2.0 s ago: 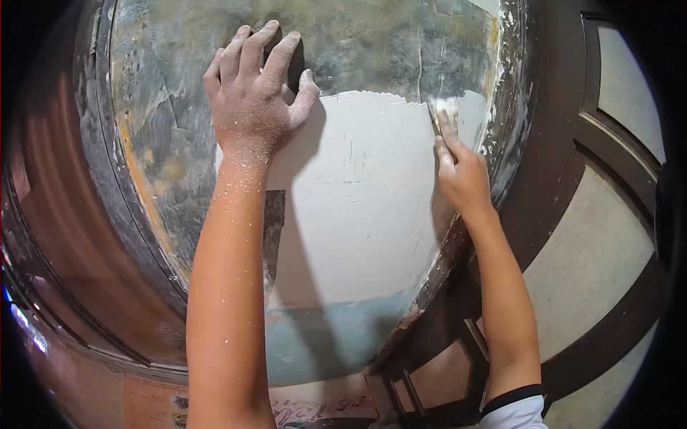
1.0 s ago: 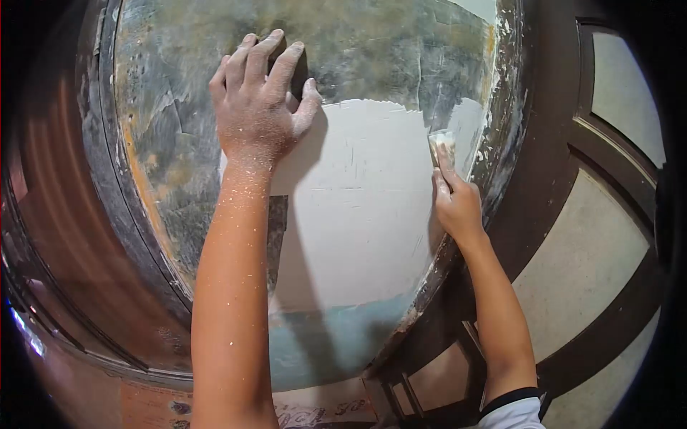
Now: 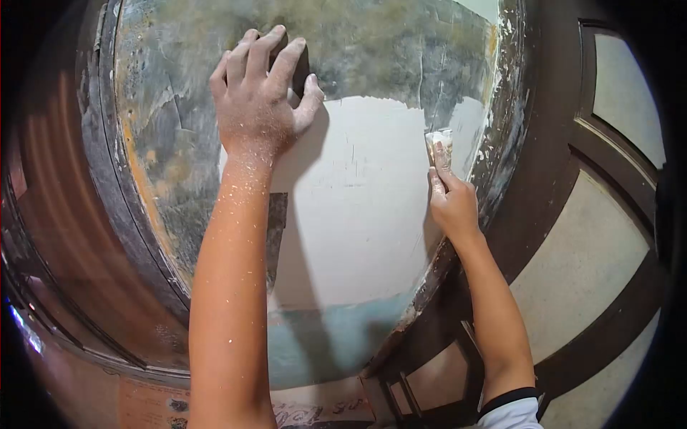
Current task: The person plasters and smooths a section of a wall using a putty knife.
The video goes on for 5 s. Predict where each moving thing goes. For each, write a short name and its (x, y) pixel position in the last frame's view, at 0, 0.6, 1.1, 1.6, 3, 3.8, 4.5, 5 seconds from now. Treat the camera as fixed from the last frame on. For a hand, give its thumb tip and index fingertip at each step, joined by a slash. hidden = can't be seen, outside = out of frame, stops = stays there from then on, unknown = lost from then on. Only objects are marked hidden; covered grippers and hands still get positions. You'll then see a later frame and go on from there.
putty knife with yellow handle: (440, 152) (439, 148) (435, 145) (439, 156) (432, 140) (432, 138) (433, 143) (422, 119)
right hand: (433, 171)/(432, 164) (431, 167)/(433, 139) (429, 166)/(430, 140) (434, 178)/(433, 148) (433, 171)/(426, 153) (434, 167)/(424, 132) (435, 177)/(426, 152) (424, 151)/(414, 117)

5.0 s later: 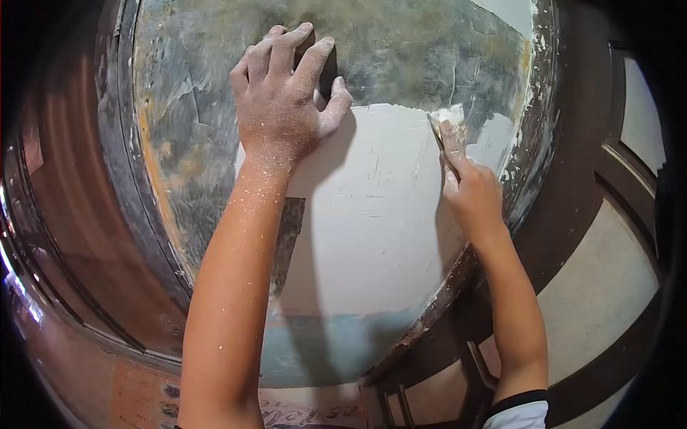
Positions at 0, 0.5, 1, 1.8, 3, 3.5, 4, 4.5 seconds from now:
putty knife with yellow handle: (451, 133) (462, 161) (454, 149) (441, 128) (439, 130) (493, 140) (493, 134) (489, 140)
right hand: (450, 167)/(443, 130) (463, 193)/(456, 155) (455, 186)/(448, 159) (445, 168)/(431, 124) (441, 171)/(431, 133) (488, 153)/(496, 131) (487, 148)/(495, 123) (483, 157)/(489, 136)

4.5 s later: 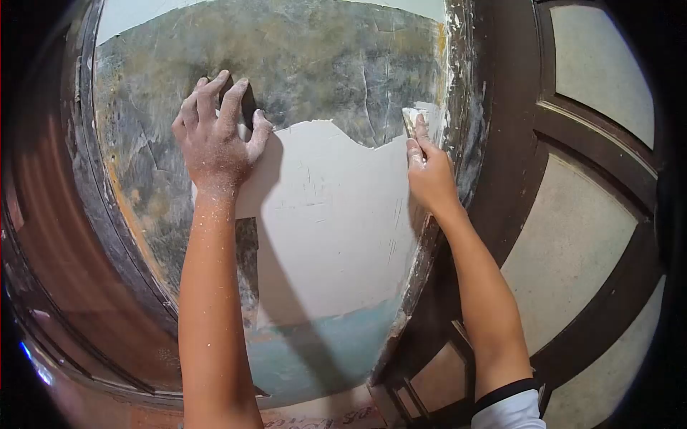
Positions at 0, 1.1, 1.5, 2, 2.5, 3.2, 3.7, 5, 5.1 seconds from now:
putty knife with yellow handle: (415, 128) (415, 144) (412, 151) (399, 182) (388, 188) (385, 201) (379, 207) (388, 189) (389, 190)
left hand: (253, 118)/(245, 85) (250, 113)/(244, 80) (248, 115)/(240, 81) (255, 113)/(244, 86) (268, 121)/(252, 90) (274, 116)/(256, 90) stops
right hand: (411, 146)/(416, 124) (413, 160)/(420, 133) (408, 173)/(416, 151) (387, 198)/(394, 182) (378, 209)/(379, 204) (377, 221)/(379, 213) (373, 229)/(373, 221) (381, 213)/(381, 207) (383, 211)/(383, 203)

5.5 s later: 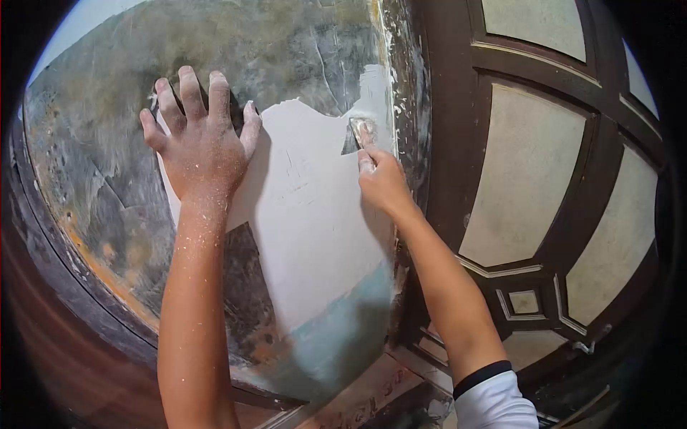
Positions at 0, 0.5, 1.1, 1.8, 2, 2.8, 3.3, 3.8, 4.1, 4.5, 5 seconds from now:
putty knife with yellow handle: (364, 135) (367, 122) (371, 110) (373, 91) (372, 87) (378, 105) (378, 80) (372, 131) (364, 165) (367, 154) (366, 154)
right hand: (365, 156)/(361, 148) (366, 137)/(361, 125) (372, 131)/(367, 126) (372, 106)/(368, 90) (373, 104)/(368, 93) (380, 121)/(376, 100) (378, 95)/(376, 76) (373, 145)/(369, 135) (361, 177)/(359, 175) (363, 165)/(363, 156) (362, 166)/(365, 155)

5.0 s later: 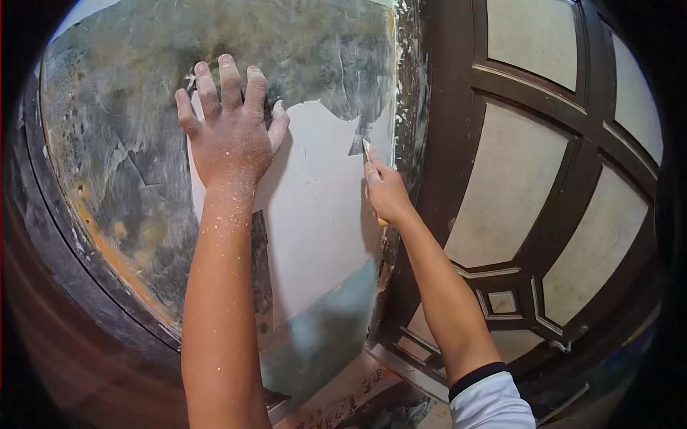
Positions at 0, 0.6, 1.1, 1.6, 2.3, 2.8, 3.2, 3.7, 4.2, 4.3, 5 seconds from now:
putty knife with yellow handle: (369, 157) (376, 147) (378, 141) (381, 132) (382, 132) (367, 170) (376, 154) (364, 178) (374, 163) stops
right hand: (365, 167)/(366, 157) (369, 157)/(366, 153) (371, 148)/(368, 147) (375, 134)/(372, 130) (376, 126)/(372, 121) (361, 180)/(364, 164) (369, 164)/(364, 172) (358, 191)/(360, 180) (364, 169)/(363, 164) (366, 164)/(363, 159) (370, 162)/(365, 160)

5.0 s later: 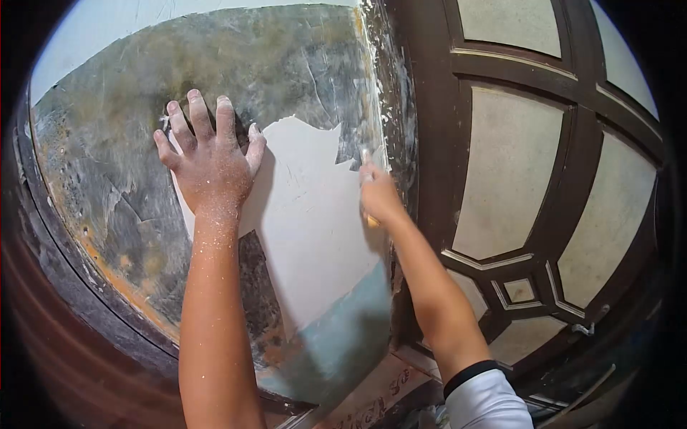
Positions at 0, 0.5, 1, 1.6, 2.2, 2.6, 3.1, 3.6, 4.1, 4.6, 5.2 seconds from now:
putty knife with yellow handle: (366, 166) (375, 159) (371, 141) (371, 116) (364, 111) (368, 120) (374, 186) (372, 185) (375, 183) (374, 163) (378, 158)
right hand: (360, 167)/(356, 165) (372, 146)/(364, 145) (363, 125)/(354, 126) (363, 106)/(359, 112) (357, 101)/(351, 104) (368, 128)/(367, 115) (380, 197)/(373, 174) (376, 198)/(372, 174) (377, 195)/(375, 171) (373, 178)/(374, 155) (376, 173)/(375, 154)

